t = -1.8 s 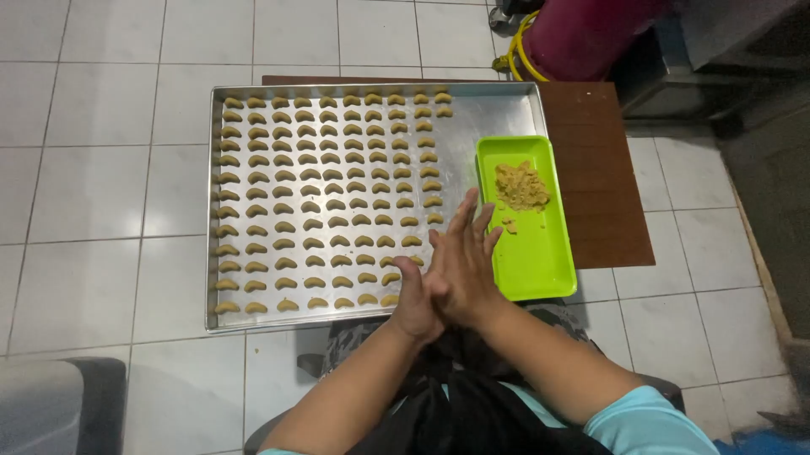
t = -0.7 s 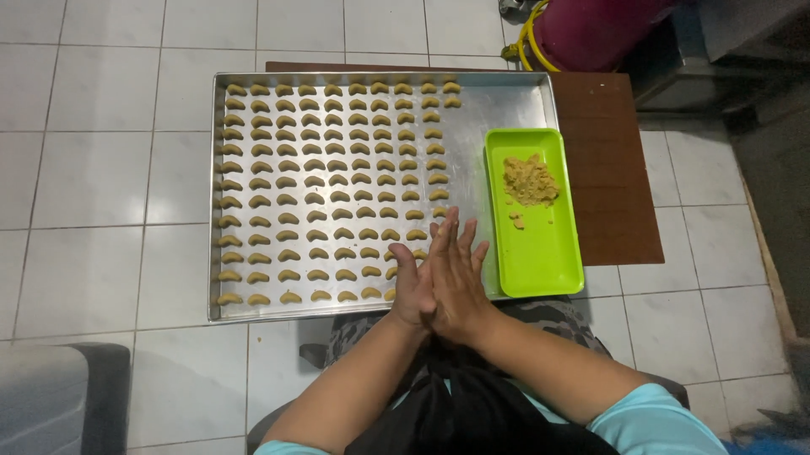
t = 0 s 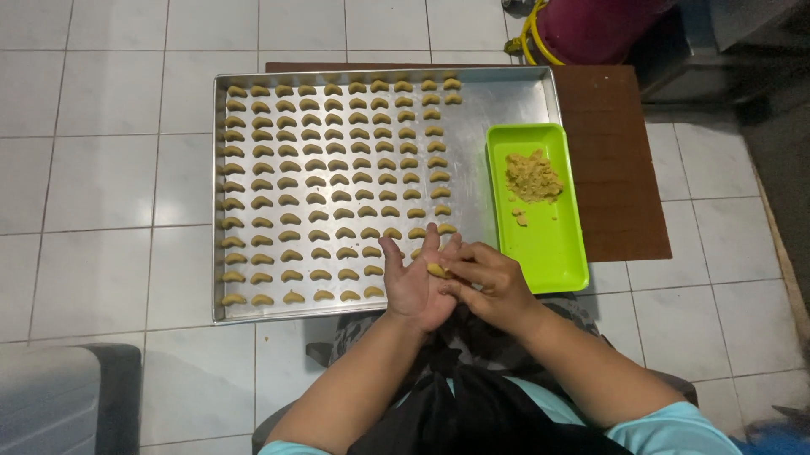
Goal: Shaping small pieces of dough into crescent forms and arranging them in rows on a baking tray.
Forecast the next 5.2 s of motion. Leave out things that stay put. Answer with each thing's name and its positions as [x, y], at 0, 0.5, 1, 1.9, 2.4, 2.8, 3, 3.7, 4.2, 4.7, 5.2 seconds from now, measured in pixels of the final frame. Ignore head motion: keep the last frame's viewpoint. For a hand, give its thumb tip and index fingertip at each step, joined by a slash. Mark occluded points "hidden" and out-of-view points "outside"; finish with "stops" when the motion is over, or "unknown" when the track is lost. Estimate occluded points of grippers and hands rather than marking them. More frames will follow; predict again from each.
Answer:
small crescent dough piece: [437, 269] [443, 263] [442, 260] [462, 119] [458, 117] stops
left hand: [376, 239]/[434, 220] [406, 238]/[432, 223] [410, 238]/[421, 226] [448, 194]/[450, 192] [444, 197]/[449, 193] [447, 196]/[450, 193] [449, 199]/[452, 196] [499, 234]/[486, 228] [507, 266]/[488, 239] [512, 269]/[495, 242] [453, 211]/[478, 223]
right hand: [435, 285]/[437, 268] [447, 264]/[443, 255] [445, 261]/[444, 254] [465, 121]/[468, 119] [461, 126]/[466, 116] [459, 122]/[464, 120] [456, 121]/[461, 121] [520, 224]/[522, 209] [528, 202]/[531, 195] [526, 213]/[525, 214] [510, 251]/[495, 236]

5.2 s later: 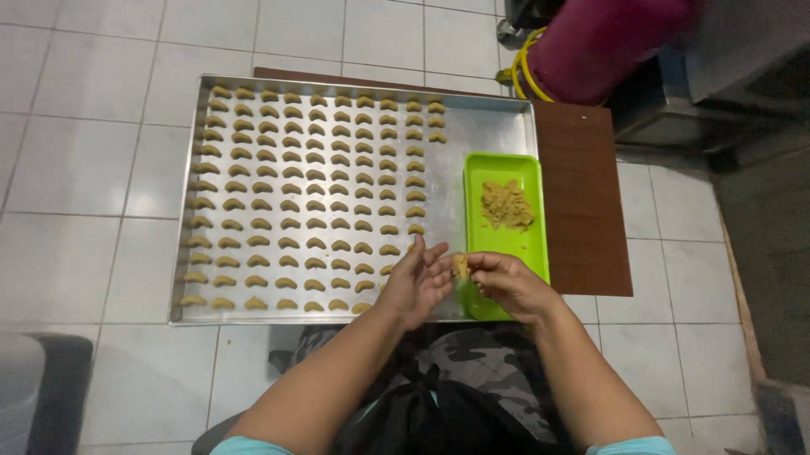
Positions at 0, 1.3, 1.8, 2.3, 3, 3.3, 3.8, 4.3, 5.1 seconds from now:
small crescent dough piece: [461, 265] hidden hidden hidden hidden hidden [360, 295] [372, 293] hidden
left hand: [421, 234]/[447, 248] [301, 347]/[344, 237] [309, 255]/[396, 259] [315, 249]/[385, 251] [303, 248]/[401, 254] [314, 246]/[391, 240] [299, 248]/[385, 251] [311, 253]/[392, 253] [295, 249]/[390, 230]
right hand: [475, 279]/[462, 262] [327, 322]/[356, 239] [318, 361]/[339, 257] [317, 364]/[339, 261] [375, 259]/[409, 206] [336, 345]/[360, 255] [359, 266]/[381, 205] [371, 256]/[400, 203] [345, 331]/[373, 242]

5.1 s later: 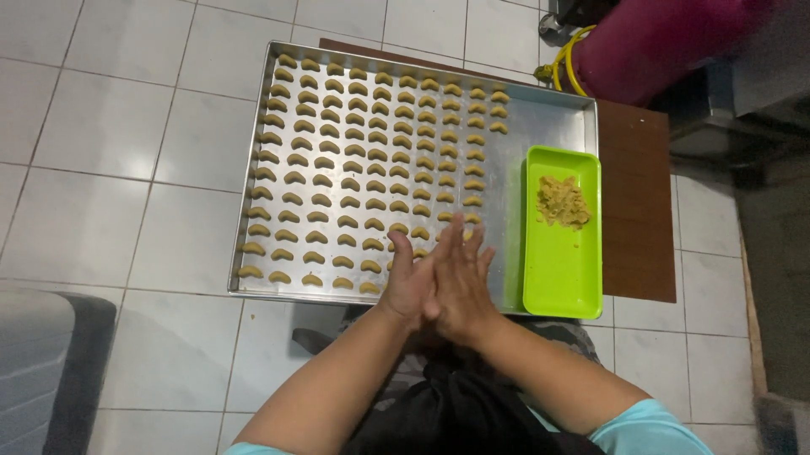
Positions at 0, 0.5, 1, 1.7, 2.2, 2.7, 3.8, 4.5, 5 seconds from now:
small crescent dough piece: hidden hidden hidden [441, 274] [482, 256] hidden [496, 143] stops
left hand: [381, 228]/[469, 217] [387, 219]/[470, 197] [388, 240]/[466, 235] [384, 234]/[463, 234] [429, 218]/[488, 226] [503, 180]/[494, 177] [486, 165]/[474, 161] [534, 238]/[514, 219] [519, 248]/[515, 222]
right hand: [423, 316]/[448, 228] [440, 282]/[456, 209] [427, 237]/[476, 191] [494, 228]/[491, 176] [479, 266]/[480, 251] [501, 219]/[500, 212] [498, 152]/[499, 150] [549, 216]/[556, 200] [544, 222]/[542, 216]

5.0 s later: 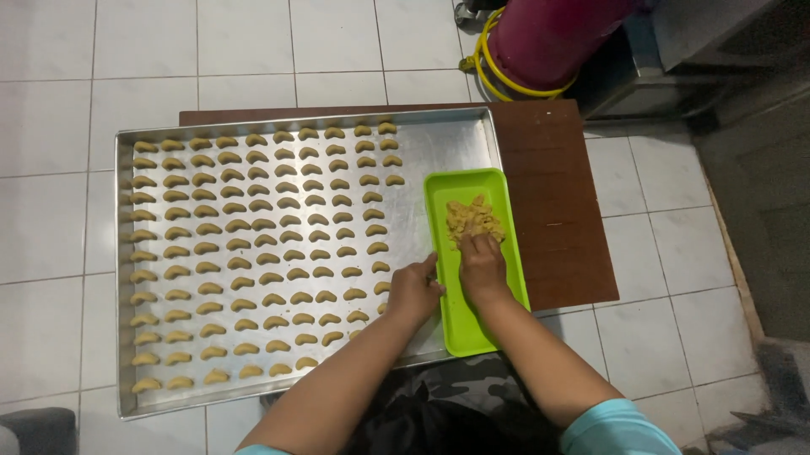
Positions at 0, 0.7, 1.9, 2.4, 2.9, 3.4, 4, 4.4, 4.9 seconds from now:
small crescent dough piece: hidden [454, 287] hidden hidden hidden hidden [369, 377] [372, 365] hidden
left hand: [439, 287]/[433, 257] [431, 258]/[427, 255] [333, 294]/[414, 302] outside/[341, 316] [307, 324]/[376, 320] [282, 325]/[380, 327] [276, 320]/[373, 337] [287, 337]/[384, 320] [312, 336]/[393, 290]
right hand: [467, 247]/[464, 241] [465, 286]/[457, 277] [356, 338]/[375, 252] [344, 389]/[365, 286] outside/[325, 342] [340, 416]/[356, 319] [355, 338]/[384, 261] [377, 309]/[397, 255] [361, 313]/[403, 255]

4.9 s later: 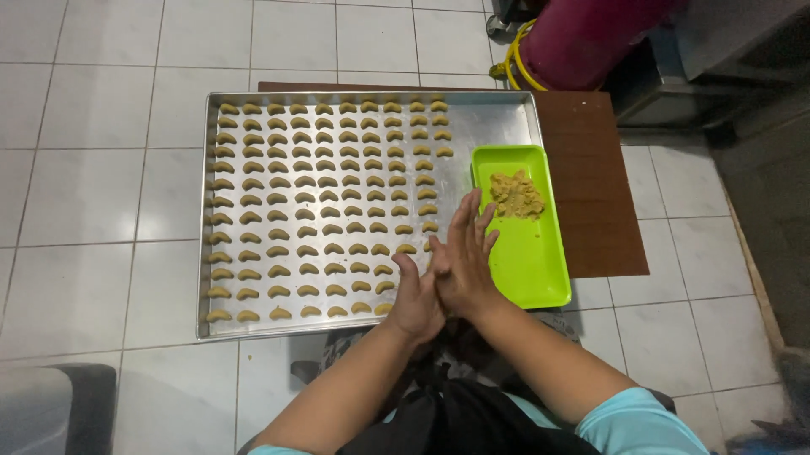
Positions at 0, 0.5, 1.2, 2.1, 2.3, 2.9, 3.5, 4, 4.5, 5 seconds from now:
small crescent dough piece: hidden hidden hidden [461, 235] [466, 206] [453, 162] [446, 165] stops
left hand: [390, 255]/[453, 231] [385, 258]/[463, 236] [375, 242]/[456, 226] [421, 204]/[447, 203] [446, 191]/[453, 185] [418, 179]/[419, 170] [419, 180]/[418, 174] [473, 222]/[463, 210] [492, 260]/[476, 230] [493, 258]/[475, 228]
right hand: [427, 245]/[466, 198] [424, 284]/[452, 211] [417, 242]/[458, 189] [461, 242]/[461, 231] [464, 212]/[464, 205] [456, 170]/[459, 163] [451, 175]/[452, 170] [513, 198]/[512, 188] [485, 219]/[495, 206] [495, 251]/[492, 249]

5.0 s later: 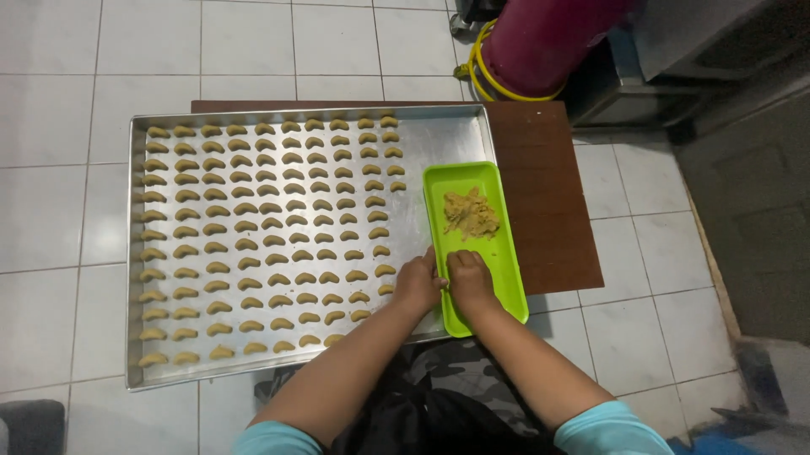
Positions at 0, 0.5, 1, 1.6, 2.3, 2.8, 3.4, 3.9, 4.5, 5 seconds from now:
small lump of dough: hidden [432, 289] [380, 333] [356, 340] hidden hidden hidden hidden hidden hidden
left hand: [448, 280]/[430, 248] [407, 244]/[448, 258] [380, 293]/[396, 280] [297, 293]/[379, 295] [271, 299]/[352, 288] [262, 292]/[359, 262] [265, 297]/[340, 318] [275, 294]/[322, 331] [276, 284]/[345, 268] [286, 293]/[353, 282]
right hand: [455, 268]/[451, 265] [439, 290]/[433, 277] [388, 320]/[384, 311] [385, 288]/[385, 256] [318, 403]/[323, 299] [328, 375]/[346, 275] [333, 322]/[367, 239] [316, 324]/[351, 240] [297, 391]/[305, 293] [297, 412]/[301, 310]

